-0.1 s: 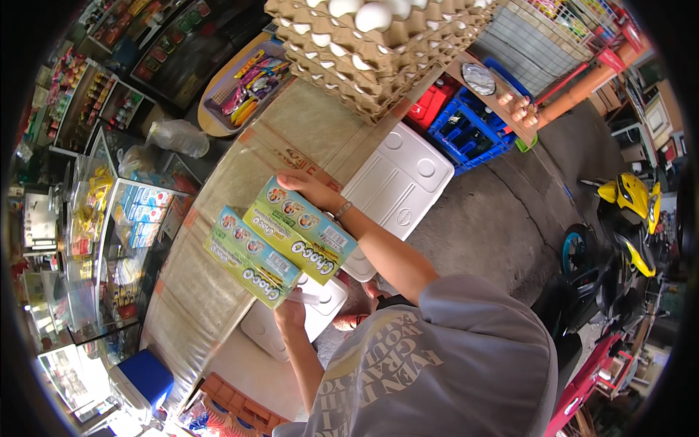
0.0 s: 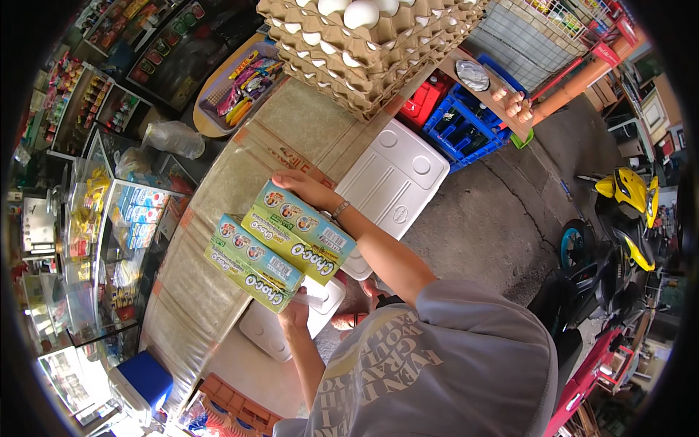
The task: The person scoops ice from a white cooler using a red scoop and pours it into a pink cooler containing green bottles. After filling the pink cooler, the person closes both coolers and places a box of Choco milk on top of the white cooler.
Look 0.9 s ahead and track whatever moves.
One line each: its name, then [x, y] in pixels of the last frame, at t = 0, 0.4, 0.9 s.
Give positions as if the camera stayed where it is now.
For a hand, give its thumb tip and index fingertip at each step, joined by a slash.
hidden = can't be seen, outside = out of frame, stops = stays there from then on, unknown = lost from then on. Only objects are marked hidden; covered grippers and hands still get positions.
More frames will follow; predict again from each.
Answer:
green and blue Choco milk box: [255, 263] [255, 262] [303, 294]
green and blue Choco milk box: [299, 232] [309, 240] [357, 284]
left hand: [274, 285]/[283, 274] [267, 280]/[276, 266] [302, 318]/[304, 300]
right hand: [274, 181]/[276, 194] [315, 179]/[328, 185] [343, 228]/[332, 245]

